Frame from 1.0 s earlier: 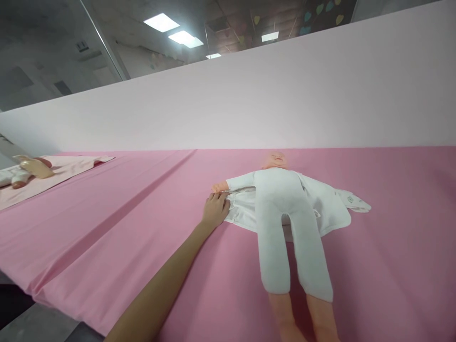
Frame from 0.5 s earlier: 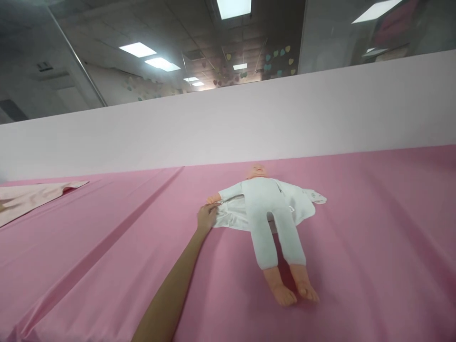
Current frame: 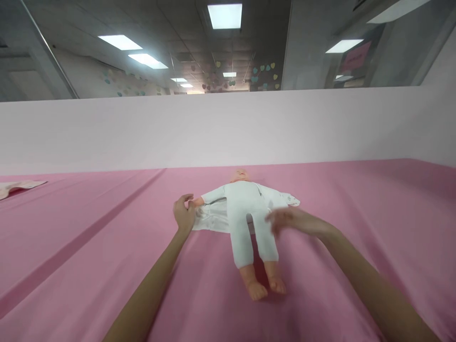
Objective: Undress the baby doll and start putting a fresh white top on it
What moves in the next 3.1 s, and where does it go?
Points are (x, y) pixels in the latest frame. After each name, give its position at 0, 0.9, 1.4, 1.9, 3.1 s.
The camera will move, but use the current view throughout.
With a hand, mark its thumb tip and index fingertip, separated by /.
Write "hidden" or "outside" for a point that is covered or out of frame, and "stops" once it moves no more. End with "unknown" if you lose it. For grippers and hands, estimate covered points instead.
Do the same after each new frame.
white baby top with green-grey print: (274, 204) (276, 206) (268, 211) (270, 210) (273, 211)
left hand: (190, 202)/(193, 196) (255, 189)/(255, 188) (254, 188)/(256, 186) (265, 199)/(265, 191) (251, 188)/(253, 180)
right hand: (276, 213)/(268, 213) (261, 188)/(258, 190) (268, 191)/(267, 190) (267, 192)/(266, 190) (277, 195)/(273, 196)

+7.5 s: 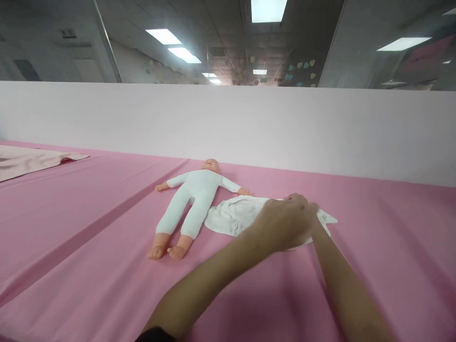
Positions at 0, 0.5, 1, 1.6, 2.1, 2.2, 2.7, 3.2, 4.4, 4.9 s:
white baby top with green-grey print: (246, 217) (363, 305) (353, 290) (344, 253) (340, 269) (329, 274) (308, 278) (309, 275) (315, 272) (368, 281)
left hand: (306, 219)/(307, 215) (372, 228)/(347, 206) (276, 212)/(268, 197) (262, 179)/(269, 172) (283, 224)/(284, 218) (270, 227)/(272, 217) (269, 237)/(270, 228) (269, 238)/(270, 228) (267, 233)/(279, 230) (281, 189)/(280, 185)

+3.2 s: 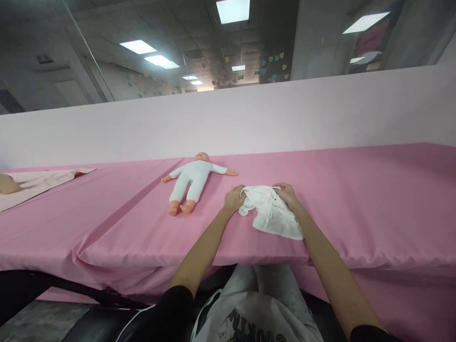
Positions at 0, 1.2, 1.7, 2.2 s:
white baby top with green-grey print: (271, 210) (271, 205) (268, 180) (290, 202)
left hand: (244, 193)/(245, 188) (241, 189)/(249, 186) (225, 147)/(228, 147) (226, 146)/(225, 143)
right hand: (273, 189)/(272, 187) (282, 184)/(277, 184) unknown

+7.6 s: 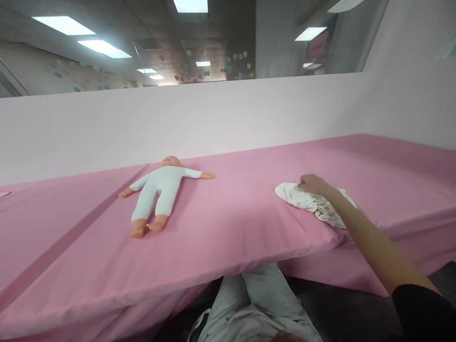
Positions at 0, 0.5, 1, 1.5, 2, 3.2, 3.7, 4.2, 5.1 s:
white baby top with orange pastel print: (296, 195) (295, 195) (276, 196) (234, 199) (223, 197) (218, 202) (219, 180) (234, 176) (215, 183)
right hand: (299, 185)/(301, 186) (291, 179)/(292, 180) unknown

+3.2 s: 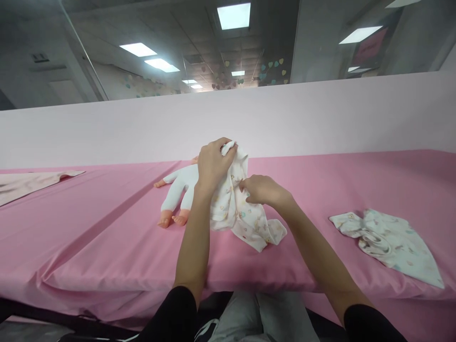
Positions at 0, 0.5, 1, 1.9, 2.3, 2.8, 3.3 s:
white baby top with orange pastel print: (242, 206) (247, 182) (263, 181) (241, 185) (244, 184) (243, 189) (242, 185)
left hand: (234, 145)/(236, 148) (217, 147)/(229, 144) (241, 149)/(244, 146) (220, 147)/(221, 145) (214, 152)/(210, 149) (216, 154)/(213, 153) (213, 152)/(212, 150)
right hand: (252, 198)/(242, 194) (274, 156)/(274, 156) (296, 143)/(278, 139) (273, 154)/(278, 160) (285, 160)/(273, 159) (275, 163)/(276, 157) (279, 158)/(279, 153)

